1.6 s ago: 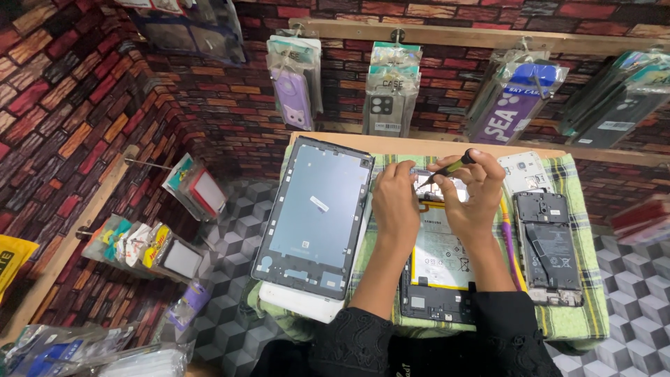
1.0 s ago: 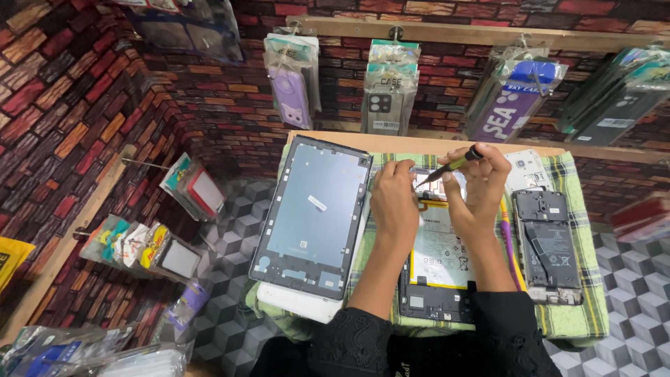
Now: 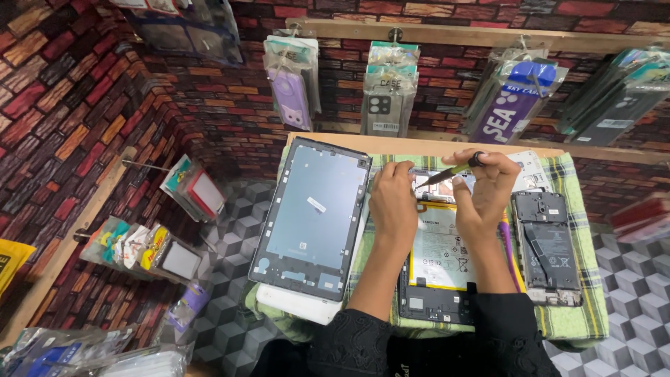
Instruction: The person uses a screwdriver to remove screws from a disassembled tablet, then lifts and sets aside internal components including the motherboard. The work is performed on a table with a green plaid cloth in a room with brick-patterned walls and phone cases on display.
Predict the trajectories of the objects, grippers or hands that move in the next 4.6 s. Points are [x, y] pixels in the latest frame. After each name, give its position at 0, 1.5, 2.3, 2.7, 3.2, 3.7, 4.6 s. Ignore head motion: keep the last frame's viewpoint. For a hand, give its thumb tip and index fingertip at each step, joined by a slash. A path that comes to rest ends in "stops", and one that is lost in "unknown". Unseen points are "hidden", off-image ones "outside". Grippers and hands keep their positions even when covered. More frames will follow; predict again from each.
left hand: [409, 180]/[410, 167] [402, 188]/[406, 165] [404, 193]/[410, 167] stops
right hand: [451, 178]/[479, 158] [447, 178]/[477, 154] [446, 174]/[487, 158] [435, 181]/[468, 160] [435, 179]/[468, 159] [447, 178]/[474, 156] [452, 173]/[487, 155]

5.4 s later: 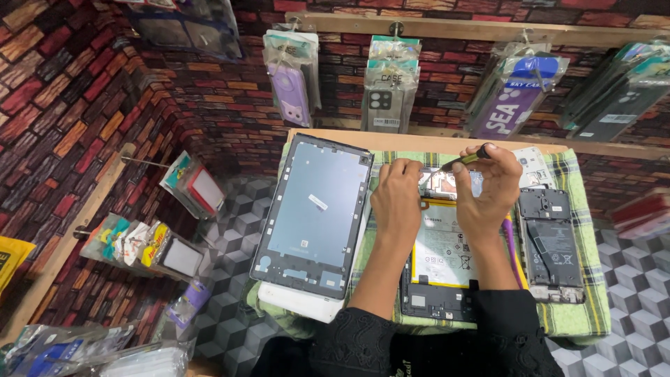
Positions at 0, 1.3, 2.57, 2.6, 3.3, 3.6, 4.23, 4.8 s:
green and black screwdriver: [461, 161] [463, 160] [493, 157] [491, 158] [448, 165] [446, 164] [447, 165] [463, 163]
left hand: [410, 188]/[419, 167] [415, 196]/[421, 169] [419, 180]/[425, 165] [418, 178]/[423, 164] [337, 239]/[339, 217] [373, 219]/[377, 203] [403, 196]/[409, 169] [411, 191]/[416, 180]
right hand: [457, 164]/[487, 146] [465, 163]/[496, 144] [472, 160]/[533, 147] [472, 160]/[532, 146] [436, 169]/[473, 144] [434, 171]/[470, 145] [434, 172]/[470, 147] [448, 171]/[497, 147]

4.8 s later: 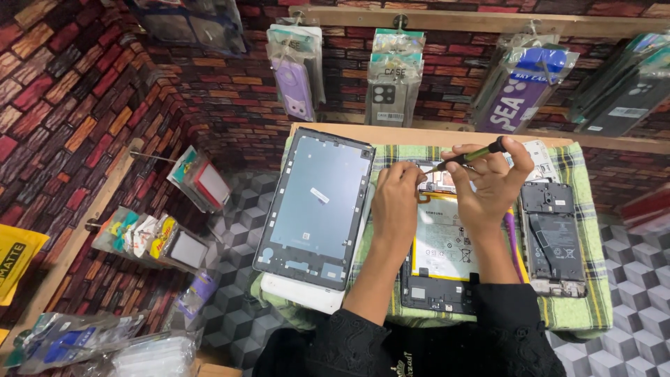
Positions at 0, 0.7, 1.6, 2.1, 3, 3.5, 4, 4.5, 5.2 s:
green and black screwdriver: [467, 157] [505, 148] [500, 148] [502, 150] [478, 158] [448, 167] [443, 169] [435, 161] [440, 164]
left hand: [415, 185]/[420, 175] [339, 214]/[333, 208] [429, 184]/[436, 183] [437, 179]/[439, 178] [403, 176]/[412, 140] [382, 162]/[386, 135] [382, 158]/[388, 136] [383, 157]/[389, 136] [390, 157]/[396, 136]
right hand: [452, 165]/[501, 140] [490, 151]/[553, 134] [487, 148]/[551, 134] [488, 149]/[553, 136] [461, 164]/[520, 141] [435, 174]/[474, 147] [433, 174]/[468, 150] [430, 167]/[455, 137] [435, 170]/[465, 146]

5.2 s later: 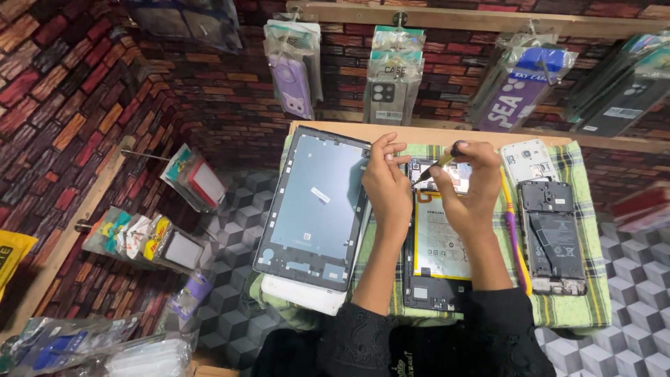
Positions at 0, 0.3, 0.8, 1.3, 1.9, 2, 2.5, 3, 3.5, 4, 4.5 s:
green and black screwdriver: [440, 163] [439, 163] [443, 167] [441, 162] [440, 165] [443, 164] [440, 165] [439, 168] [443, 167] [440, 163] [475, 155]
left hand: [389, 156]/[395, 135] [391, 159]/[396, 135] [391, 159]/[396, 134] [393, 159]/[397, 134] [393, 161]/[397, 135] [392, 161]/[397, 135] [391, 158]/[397, 135] [392, 160]/[397, 134] [393, 161]/[397, 135] [392, 162]/[397, 135] [422, 163]/[417, 144]
right hand: [434, 169]/[465, 145] [433, 169]/[463, 144] [444, 174]/[468, 152] [430, 171]/[462, 144] [431, 171]/[462, 145] [433, 170]/[466, 144] [431, 170]/[460, 146] [433, 172]/[460, 148] [442, 173]/[466, 150] [428, 172]/[459, 146] [459, 159]/[507, 147]

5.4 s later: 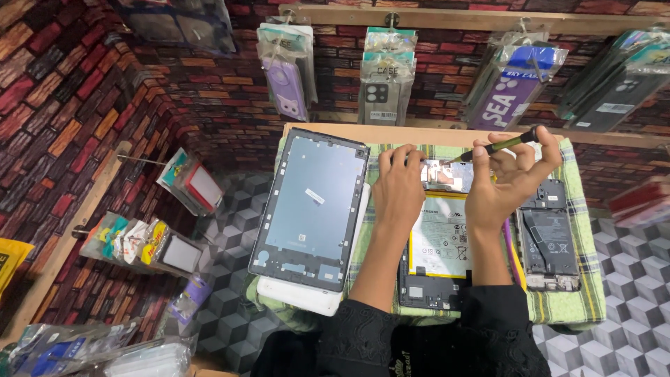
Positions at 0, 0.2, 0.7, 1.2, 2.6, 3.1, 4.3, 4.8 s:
green and black screwdriver: [494, 147] [500, 149] [508, 151] [509, 150] [499, 144] [500, 143] [499, 153] [502, 152]
left hand: [419, 171]/[421, 161] [445, 177]/[422, 158] [441, 189]/[430, 158] [439, 180]/[432, 168] [306, 173]/[313, 158] [307, 190]/[329, 170] [427, 190]/[433, 177] [436, 184]/[434, 176]
right hand: [480, 147]/[535, 135] [490, 147]/[545, 134] [499, 149]/[556, 138] [500, 146]/[558, 140] [491, 142]/[543, 130] [490, 142]/[545, 129] [493, 140]/[509, 134] [493, 140]/[511, 135]

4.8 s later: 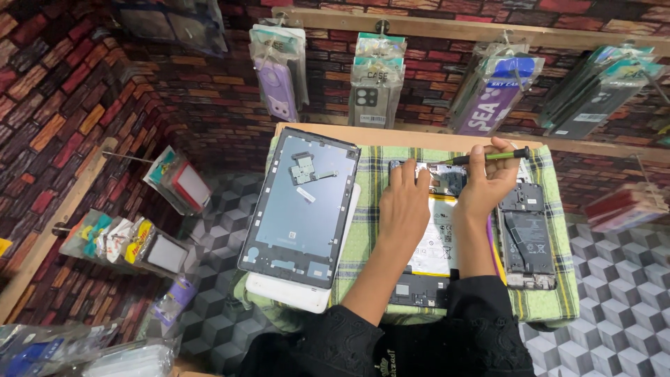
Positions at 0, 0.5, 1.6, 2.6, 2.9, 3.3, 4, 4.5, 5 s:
green and black screwdriver: [486, 157] [486, 157] [485, 158] [484, 159] [501, 161] [458, 164] [443, 160] [382, 152] [338, 146]
tablet motherboard: [435, 179] [435, 179] [435, 179] [435, 179] [435, 179] [426, 175] [421, 173] [356, 176] [311, 177]
left hand: [423, 187]/[421, 179] [421, 187]/[422, 178] [402, 193]/[411, 185] [399, 191]/[401, 178] [401, 183]/[404, 184] [398, 182]/[401, 186] [396, 185]/[401, 173] [405, 180]/[400, 166] [402, 171]/[405, 171]
right hand: [478, 146]/[494, 141] [478, 147]/[493, 141] [477, 146]/[493, 140] [480, 147]/[494, 140] [515, 153]/[513, 145] [453, 170]/[453, 163] [448, 172]/[445, 155] [390, 167]/[385, 148] [345, 156]/[338, 137]

